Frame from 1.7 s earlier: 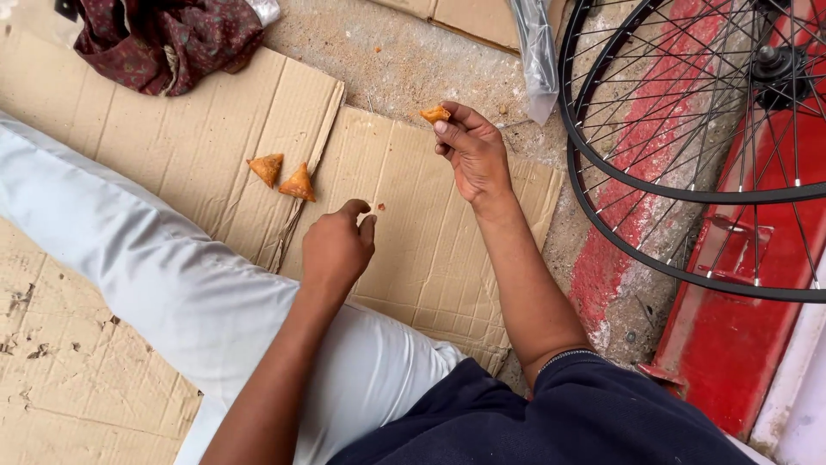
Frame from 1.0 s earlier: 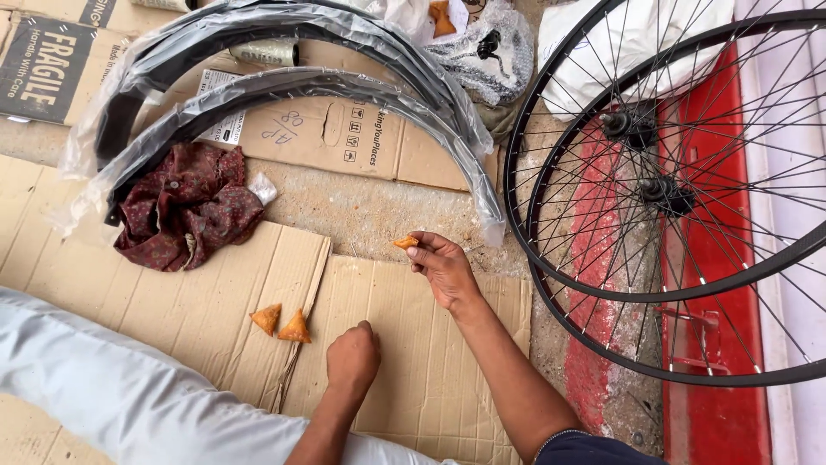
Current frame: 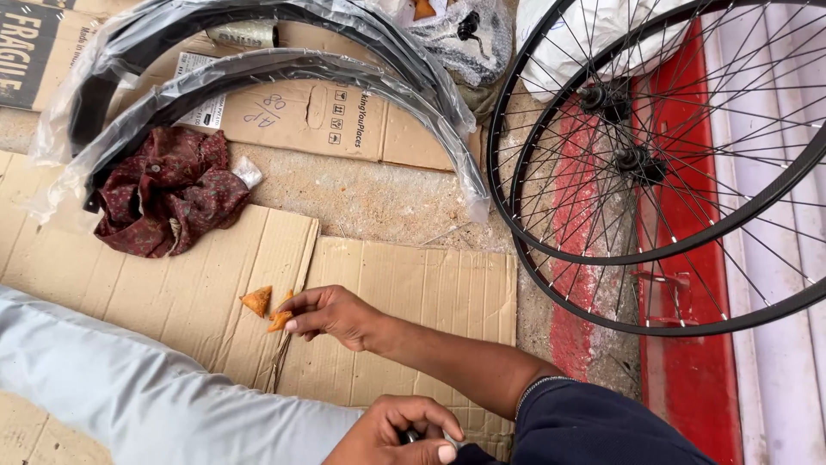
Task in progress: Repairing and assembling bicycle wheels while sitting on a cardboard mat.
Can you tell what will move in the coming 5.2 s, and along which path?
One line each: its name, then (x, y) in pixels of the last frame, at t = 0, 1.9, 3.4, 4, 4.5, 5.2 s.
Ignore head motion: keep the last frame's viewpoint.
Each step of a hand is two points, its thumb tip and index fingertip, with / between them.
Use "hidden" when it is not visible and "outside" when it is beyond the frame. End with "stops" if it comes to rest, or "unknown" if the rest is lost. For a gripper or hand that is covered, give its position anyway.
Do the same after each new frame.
round metal spoke wrench: (432, 438) (405, 423) outside outside (230, 460) (220, 439)
left hand: (441, 442)/(446, 434) (416, 390)/(421, 378) outside outside outside outside

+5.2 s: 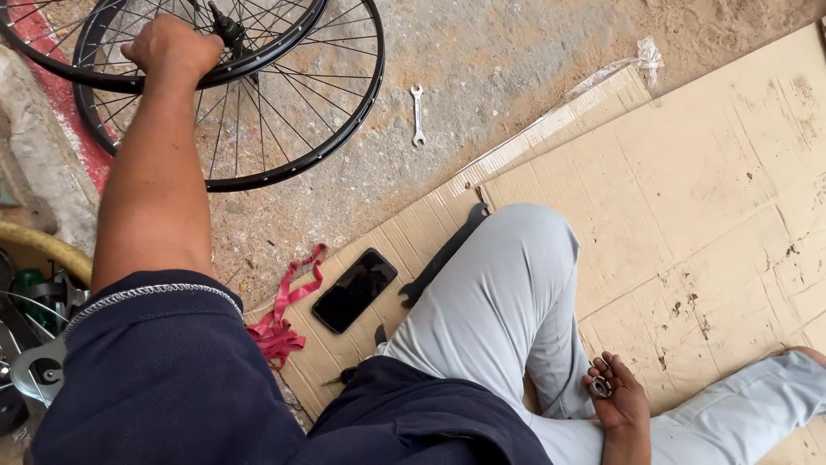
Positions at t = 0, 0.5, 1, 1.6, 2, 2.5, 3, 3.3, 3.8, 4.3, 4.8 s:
black spoked bicycle wheel: (161, 15) outside outside outside outside outside outside outside outside outside outside
round metal spoke wrench: (601, 386) (604, 384) (598, 388) (665, 415) (721, 417) (739, 414) (742, 407) (736, 412) (742, 417) (743, 423) (632, 399)
left hand: (220, 41)/(177, 35) (256, 99)/(235, 91) (459, 46)/(455, 27) (811, 342)/(790, 343) outside (686, 317)/(696, 293) (651, 327)/(672, 300) (766, 380)/(820, 330) (754, 362)/(819, 319) (765, 376)/outside outside
right hand: (617, 359)/(606, 358) (619, 352)/(607, 352) (615, 361)/(602, 357) (714, 406)/(686, 387) (778, 413)/(751, 391) (793, 405)/(759, 396) (796, 404)/(762, 392) (798, 409)/(766, 394) (802, 414)/(767, 399) (807, 423)/(774, 409) (631, 409)/(643, 389)

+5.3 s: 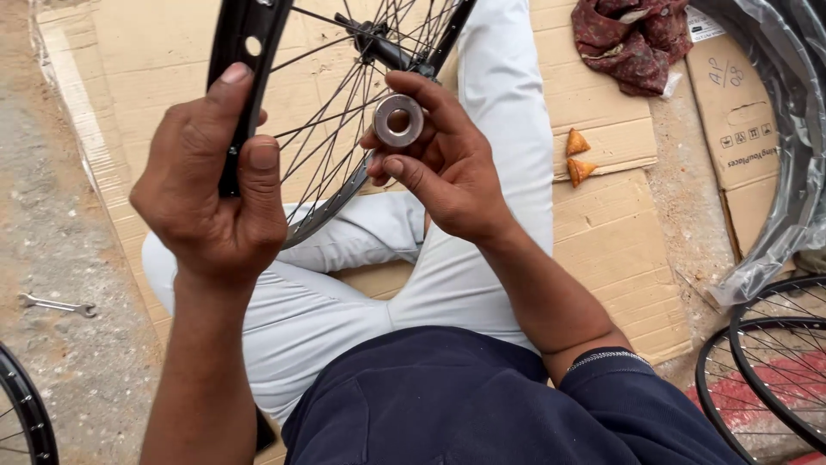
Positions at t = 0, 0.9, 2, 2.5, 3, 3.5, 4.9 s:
black spoked bicycle wheel: (361, 65) (341, 68) (333, 47) (353, 50) (394, 75) (399, 74) (387, 68)
round metal spoke wrench: (399, 121) (370, 143) (282, 97) (296, 113) (265, 113) (253, 106) (247, 119)
left hand: (267, 132)/(241, 86) (254, 156)/(235, 107) (264, 159)/(246, 105) (270, 159)/(246, 117) (223, 155)/(209, 112) (220, 154)/(207, 109) (241, 163)/(204, 114)
right hand: (390, 162)/(391, 89) (356, 184)/(370, 106) (297, 105)/(259, 72) (260, 133)/(249, 76) (234, 112)/(223, 61) (242, 152)/(243, 98) (237, 146)/(233, 80)

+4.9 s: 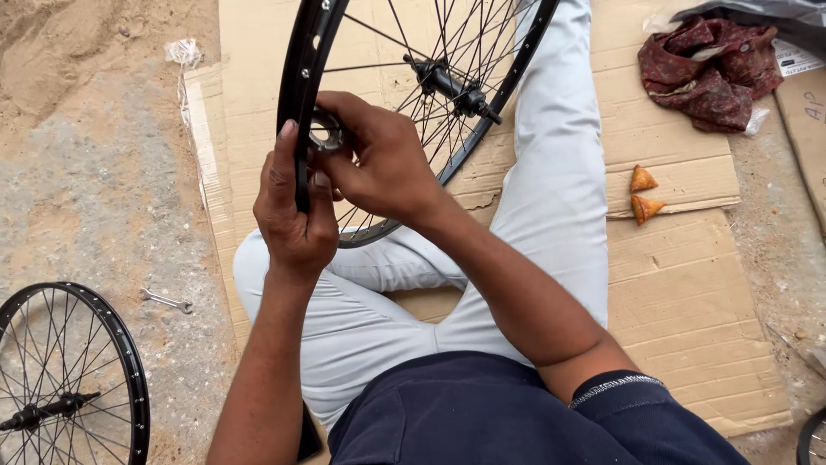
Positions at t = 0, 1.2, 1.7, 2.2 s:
black spoked bicycle wheel: (439, 85) hidden hidden (340, 114)
round metal spoke wrench: (324, 132) hidden hidden (231, 159)
right hand: (315, 154)/(315, 102) (710, 89)/(663, 59) (748, 157)/(752, 152) (530, 141)/(530, 129)

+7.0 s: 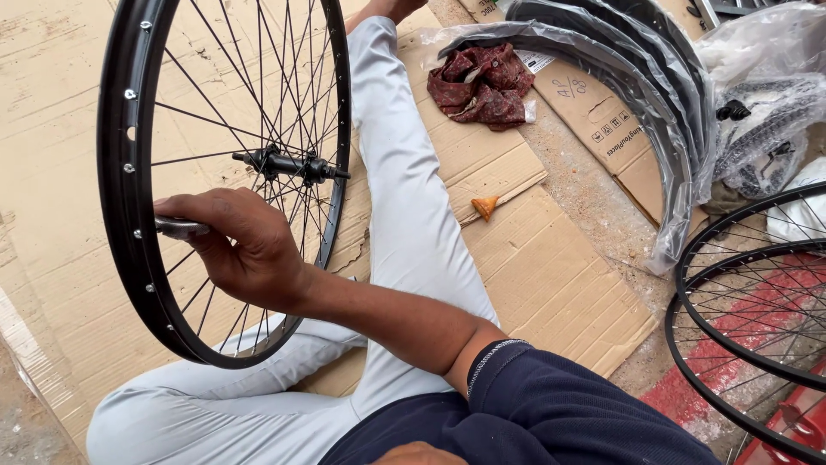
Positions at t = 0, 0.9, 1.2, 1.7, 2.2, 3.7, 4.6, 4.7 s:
black spoked bicycle wheel: (252, 161) (232, 162) (240, 189) (250, 178) (246, 179) (263, 189) (172, 204) (163, 198)
round metal spoke wrench: (181, 227) (121, 230) (149, 224) (139, 227) (149, 225) (145, 273) (102, 251) (102, 251)
right hand: (178, 226)/(162, 212) (114, 248)/(95, 183) (128, 245)/(113, 212) (144, 223)/(111, 214) (143, 253)/(121, 214) (116, 259)/(92, 222) (387, 176)/(400, 198) (348, 229)/(370, 242)

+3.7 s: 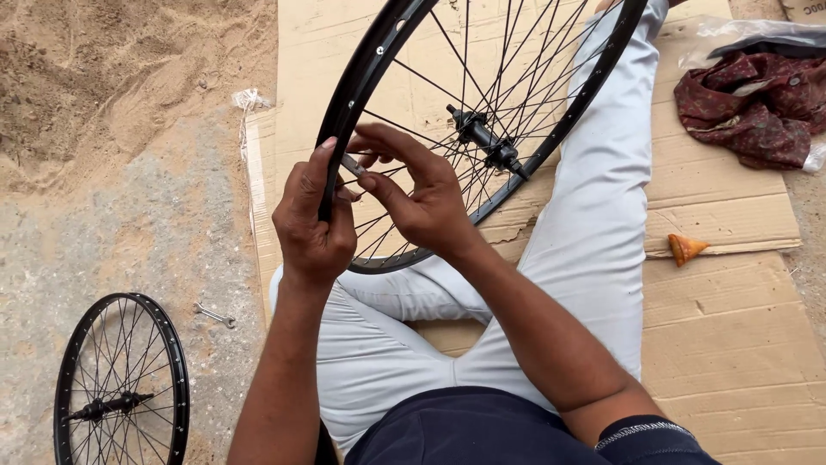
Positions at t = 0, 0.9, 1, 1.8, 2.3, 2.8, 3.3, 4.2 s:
black spoked bicycle wheel: (480, 129) (395, 114) (387, 107) (405, 112) (420, 116) (432, 111) (435, 110) (442, 109)
round metal spoke wrench: (354, 168) (329, 135) (329, 135) (369, 189) (393, 221) (402, 158) (390, 163) (354, 152)
left hand: (333, 187)/(329, 137) (276, 150)/(254, 107) (276, 112)/(269, 95) (392, 66)/(392, 53) (316, 154)/(306, 119) (329, 175)/(314, 140) (334, 179)/(318, 140) (333, 181)/(316, 140)
right hand: (342, 147)/(338, 108) (592, 159)/(593, 187) (522, 198)/(537, 220) (341, 196)/(344, 181) (400, 251)/(379, 203) (388, 184)/(409, 135) (393, 182)/(386, 132) (363, 149)/(355, 128)

